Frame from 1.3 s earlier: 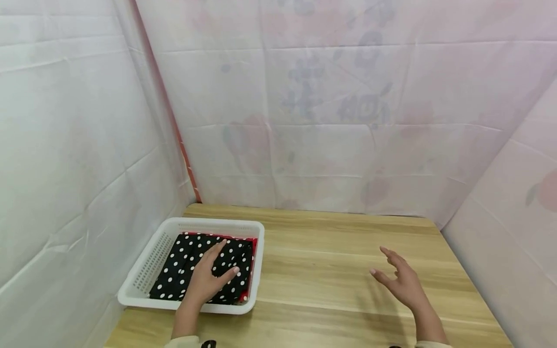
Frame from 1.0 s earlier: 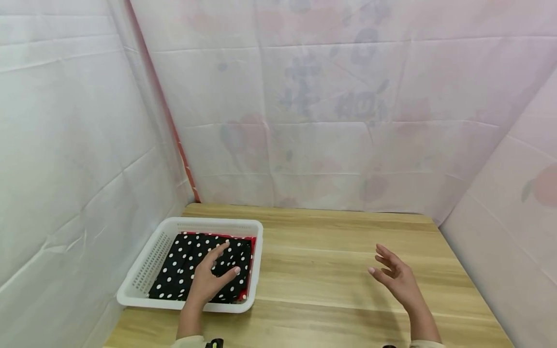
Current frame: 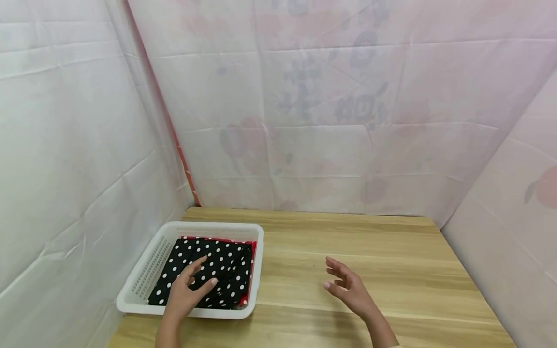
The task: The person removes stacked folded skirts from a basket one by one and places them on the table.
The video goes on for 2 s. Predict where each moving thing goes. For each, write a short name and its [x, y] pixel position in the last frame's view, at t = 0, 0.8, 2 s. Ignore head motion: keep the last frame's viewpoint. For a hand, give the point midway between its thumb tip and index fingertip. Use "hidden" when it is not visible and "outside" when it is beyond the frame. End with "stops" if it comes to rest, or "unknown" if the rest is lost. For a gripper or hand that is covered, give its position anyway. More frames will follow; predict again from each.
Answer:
left hand: [213, 272] [185, 272] [171, 268]
right hand: [331, 274] [280, 269] [239, 267]

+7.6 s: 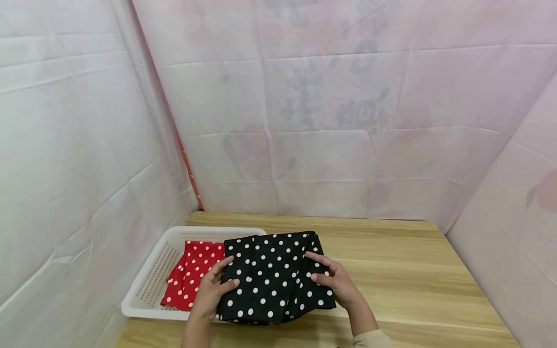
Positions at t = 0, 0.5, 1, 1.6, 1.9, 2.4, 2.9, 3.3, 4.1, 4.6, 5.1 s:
black polka-dot folded skirt: [275, 276] [295, 270] [301, 263] [308, 250] [313, 245] stops
left hand: [239, 271] [265, 268] [276, 258] [288, 244] [294, 239] [295, 239] unknown
right hand: [314, 269] [333, 263] [339, 260] [345, 247] [348, 239] [346, 241] [350, 256] [353, 254] [362, 254] [356, 259] [346, 261]

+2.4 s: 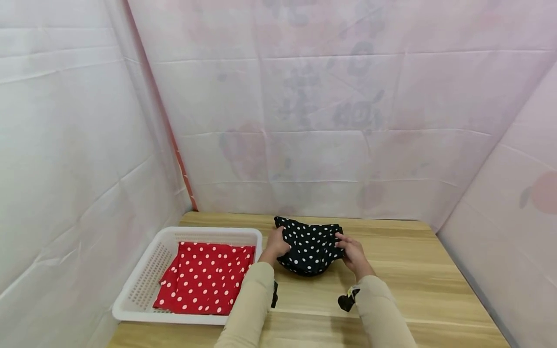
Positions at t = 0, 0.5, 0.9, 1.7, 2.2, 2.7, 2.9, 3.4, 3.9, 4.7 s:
right hand: [342, 240] [346, 255] [349, 253] [357, 253] [352, 258] [342, 260] [334, 262] [309, 261] [276, 263] [237, 258]

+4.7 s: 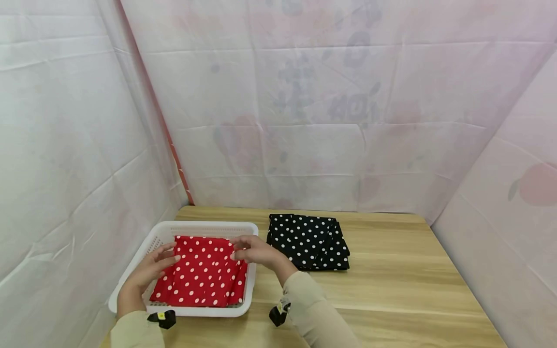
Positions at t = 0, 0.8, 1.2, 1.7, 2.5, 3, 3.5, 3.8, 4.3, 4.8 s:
red polka-dot folded skirt: [201, 272] [203, 272] [203, 271] [201, 270] [199, 270] [194, 264] [197, 253] [197, 260] [200, 264] [206, 266]
left hand: [180, 253] [175, 259] [180, 261] [179, 257] [182, 258] [174, 256] [171, 246] [168, 247] [165, 252] [171, 255]
right hand: [233, 252] [229, 269] [224, 272] [218, 272] [218, 260] [214, 258] [223, 252] [232, 250] [237, 252] [243, 249]

